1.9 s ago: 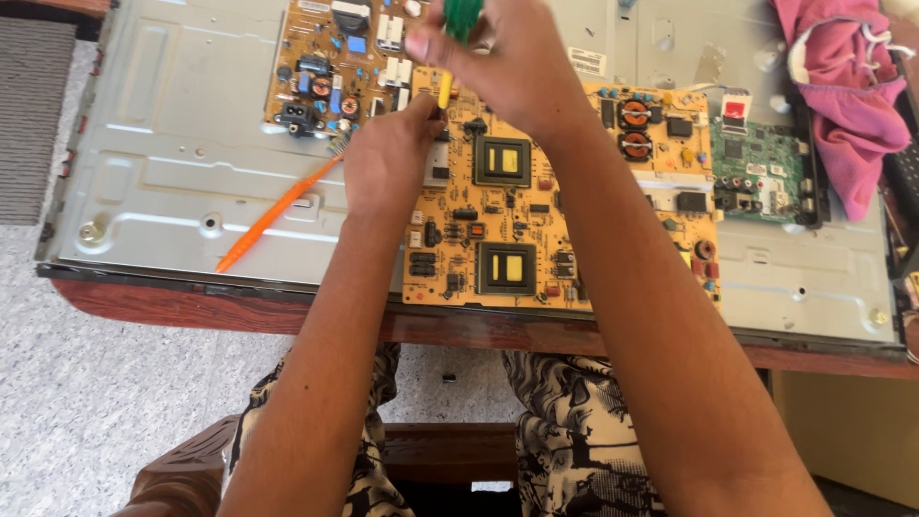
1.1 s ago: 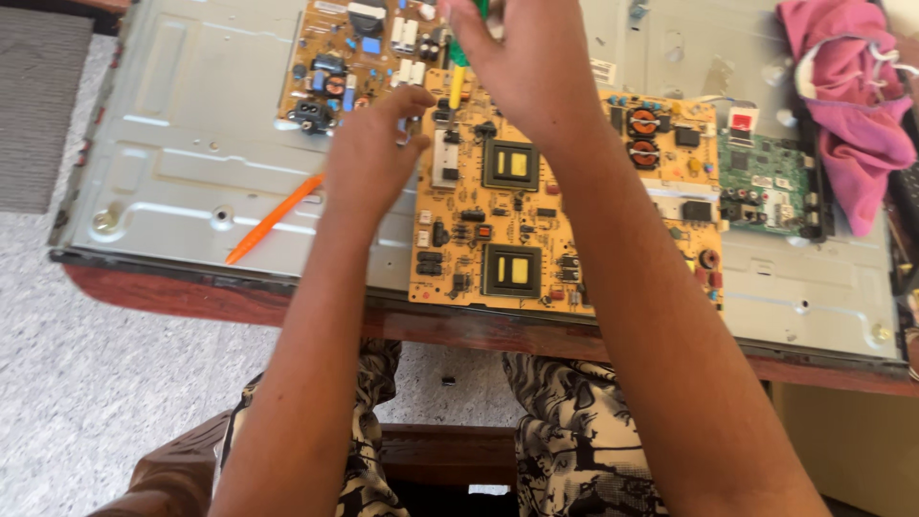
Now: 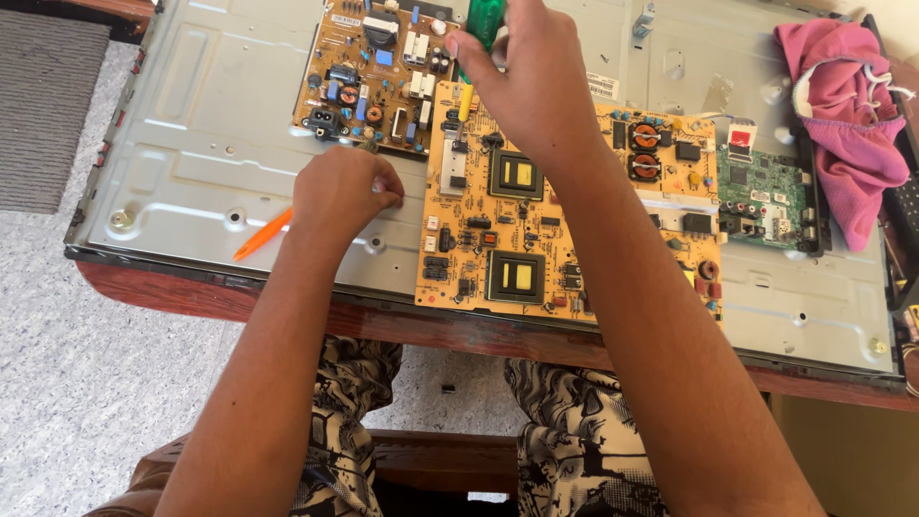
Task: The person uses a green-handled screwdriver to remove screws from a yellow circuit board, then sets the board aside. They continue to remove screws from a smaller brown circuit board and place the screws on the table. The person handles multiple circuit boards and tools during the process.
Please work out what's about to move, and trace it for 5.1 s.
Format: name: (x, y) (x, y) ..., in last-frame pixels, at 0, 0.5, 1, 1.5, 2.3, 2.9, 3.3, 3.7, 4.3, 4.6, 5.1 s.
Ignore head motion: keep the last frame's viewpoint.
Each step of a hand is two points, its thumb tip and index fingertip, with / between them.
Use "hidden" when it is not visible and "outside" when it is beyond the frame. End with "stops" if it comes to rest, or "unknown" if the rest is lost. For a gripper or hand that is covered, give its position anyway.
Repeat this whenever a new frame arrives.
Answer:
green-handled screwdriver: (477, 43) (479, 43) (480, 41) (474, 44) (483, 54) (501, 111) (489, 115) (486, 120) (494, 117) (490, 119) (482, 118)
left hand: (394, 204)/(396, 195) (456, 168)/(458, 162) (452, 177)/(457, 169) (455, 172)/(454, 172) (453, 181)/(454, 174) (450, 191)/(454, 176) stops
right hand: (448, 35)/(476, 12) (446, 33)/(475, 13) (448, 36)/(480, 21) (441, 39)/(473, 11) (457, 30)/(484, 15) (472, 103)/(504, 56) (457, 113)/(485, 65) (447, 121)/(482, 68) (444, 115)/(492, 78) (441, 121)/(495, 78) (440, 113)/(473, 68)

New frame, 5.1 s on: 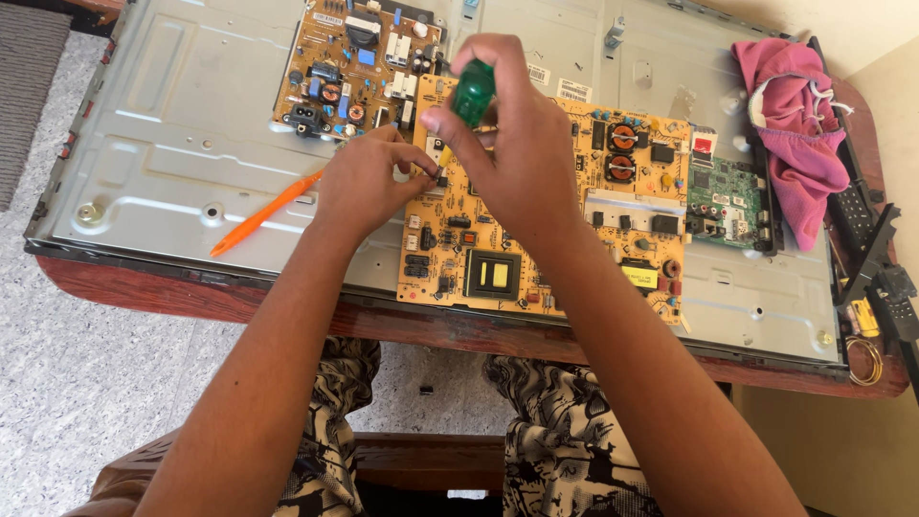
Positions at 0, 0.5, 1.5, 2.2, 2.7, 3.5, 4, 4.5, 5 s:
left hand: (430, 185)/(432, 175) (422, 165)/(441, 141) (462, 159)/(459, 140) (436, 185)/(435, 171) (437, 177)/(437, 152) (457, 155)/(456, 132) (454, 157)/(459, 134) (453, 161)/(457, 145) (449, 162)/(457, 136)
right hand: (426, 103)/(458, 61) (466, 87)/(450, 18) (459, 87)/(495, 49) (449, 106)/(464, 73) (449, 94)/(472, 84) (490, 67)/(483, 4) (487, 76)/(478, 38) (483, 81)/(470, 40) (485, 69)/(459, 30)

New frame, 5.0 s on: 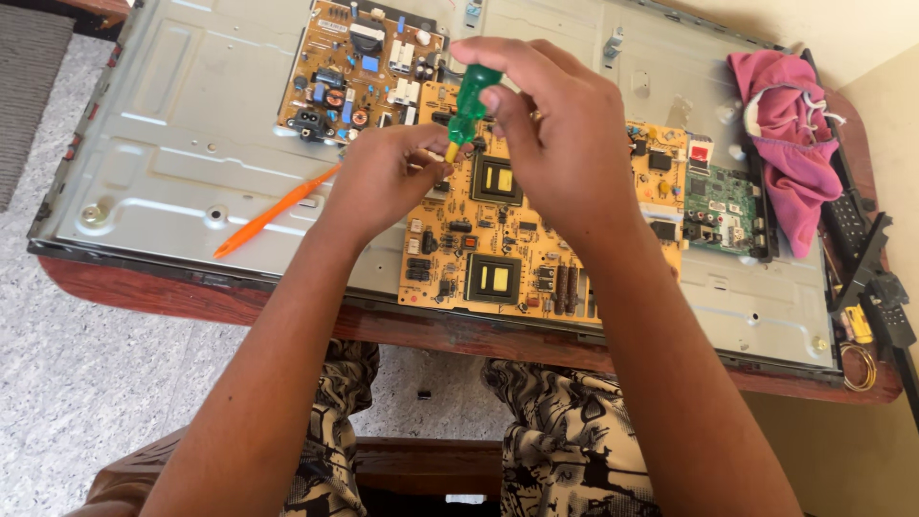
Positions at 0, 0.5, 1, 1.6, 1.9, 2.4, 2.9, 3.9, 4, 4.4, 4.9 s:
green-handled screwdriver: (464, 124) (463, 127) (462, 95) (459, 109) (396, 72) (429, 167) (404, 141) (532, 131) (508, 125) (485, 88) (500, 82)
large yellow circuit board: (543, 211) (543, 211) (543, 211) (543, 211) (543, 211) (533, 222) (561, 204) outside (801, 489) (678, 395) (617, 383)
left hand: (448, 172)/(456, 146) (451, 170)/(442, 165) (449, 173)/(463, 149) (452, 148)/(458, 141) (388, 129)/(397, 129) (409, 191)/(412, 202) (391, 179)/(395, 182) (513, 168)/(523, 174) (492, 161)/(504, 167) (474, 135)/(488, 139) (486, 130)/(500, 135)
right hand: (484, 83)/(459, 45) (450, 83)/(508, 74) (455, 77)/(491, 74) (612, 71)/(617, 59) (693, 212)/(710, 199) (649, 258)/(658, 256) (684, 249)/(696, 221) outside outside (680, 434)/(709, 423) (593, 369)/(605, 353)

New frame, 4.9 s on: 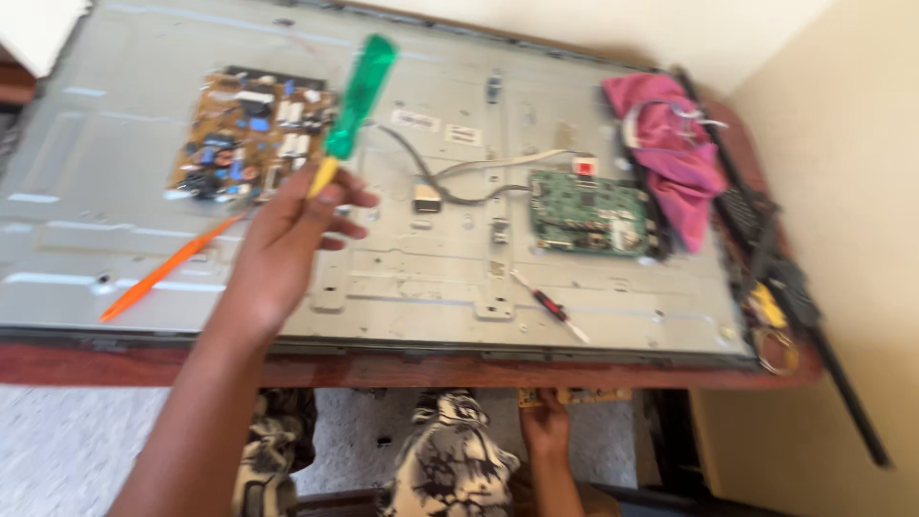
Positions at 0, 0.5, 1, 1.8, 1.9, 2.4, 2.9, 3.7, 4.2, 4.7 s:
green-handled screwdriver: (339, 144) (337, 126) (357, 134) (477, 256) (438, 263) (414, 278) (451, 257) (595, 186) (605, 206) (592, 232)
orange toothbrush: (178, 258) (178, 258) (178, 258) (178, 258) (178, 258) (167, 256) (205, 243) (389, 307) (379, 299) (379, 299)
left hand: (331, 186)/(355, 187) (329, 168)/(355, 173) (343, 172)/(370, 178) (433, 274)/(447, 285) (415, 293)/(427, 294) (189, 274)/(171, 239) (216, 259)/(223, 241) (379, 297)/(381, 285) (383, 255)/(379, 252) (422, 248)/(423, 241)
right hand: (549, 385)/(560, 367) (533, 313)/(533, 295) (555, 306)/(549, 291) (523, 295)/(519, 265) (432, 271)/(427, 251) (420, 243)/(413, 244) (452, 249)/(449, 226) (559, 181)/(576, 184) (574, 205)/(584, 200) (568, 237)/(578, 230)

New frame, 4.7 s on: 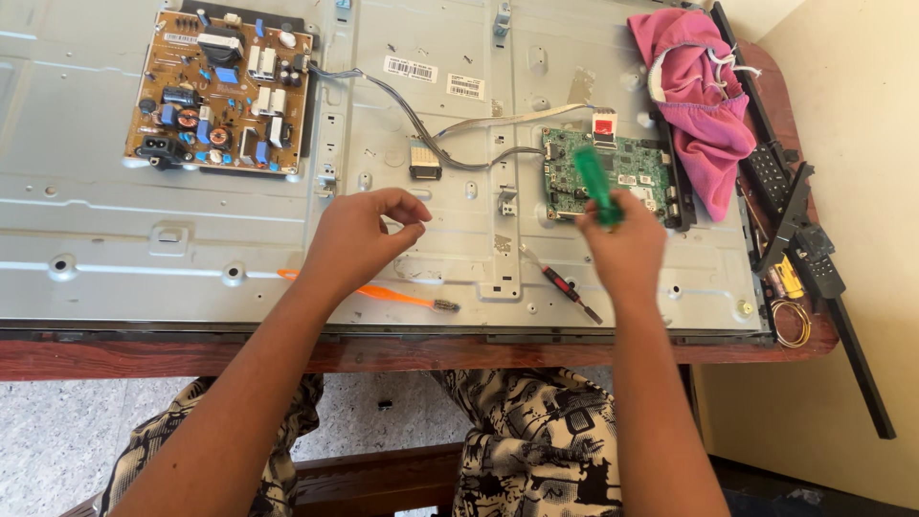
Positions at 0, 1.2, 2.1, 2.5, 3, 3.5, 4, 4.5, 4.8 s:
green-handled screwdriver: (606, 208) (524, 196) (523, 199) (528, 199) (508, 202) (543, 220) (456, 208) (417, 197) (421, 193)
left hand: (419, 229)/(420, 221) (404, 226)/(417, 218) (425, 246)/(434, 237) (418, 241)/(433, 230) (419, 243)/(432, 234) (412, 218)/(436, 209) (405, 210)/(432, 208) (389, 191)/(411, 201) (377, 191)/(399, 197)
right hand: (579, 214)/(590, 206) (498, 209)/(520, 198) (512, 214)/(523, 191) (506, 219)/(524, 194) (509, 215)/(517, 194) (533, 230)/(539, 209) (443, 219)/(452, 187) (433, 221)/(412, 202) (395, 234)/(396, 211)

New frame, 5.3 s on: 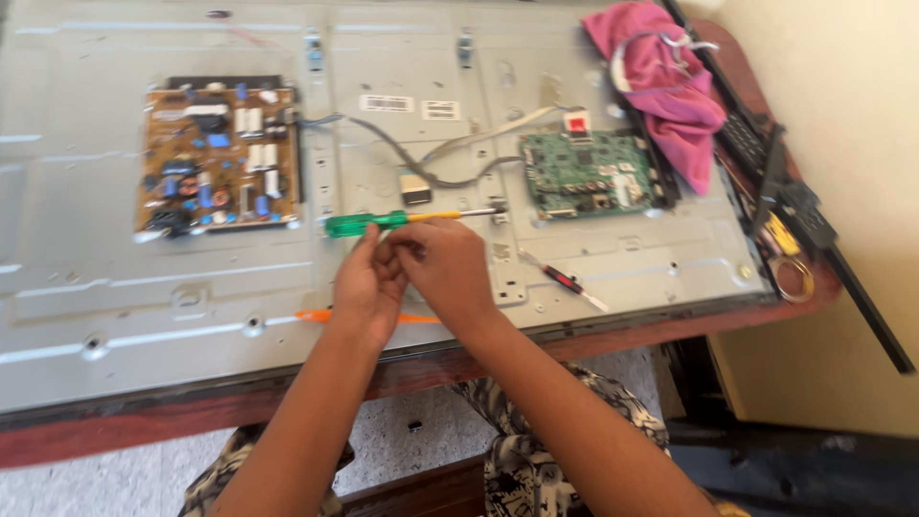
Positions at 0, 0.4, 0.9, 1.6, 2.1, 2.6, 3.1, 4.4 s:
green-handled screwdriver: (409, 220) (395, 209) (387, 198) (390, 195) (381, 192) (377, 197) (406, 200) (419, 198)
green circuit board: (587, 174) (587, 174) (587, 174) (587, 174) (587, 174) (587, 174) (587, 174) (614, 120)
left hand: (369, 229)/(392, 231) (353, 223)/(382, 217) (346, 201)/(372, 194) (349, 191)/(377, 189) (336, 189)/(367, 188) (336, 188)/(362, 193) (367, 187)/(389, 194) (376, 183)/(401, 188)
right hand: (399, 247)/(395, 237) (397, 248)/(393, 248) (719, 169)/(722, 145) (789, 235)/(788, 222) (567, 248)/(566, 243) (786, 260)/(796, 256) (804, 239)/(807, 234) (621, 184)/(607, 128)

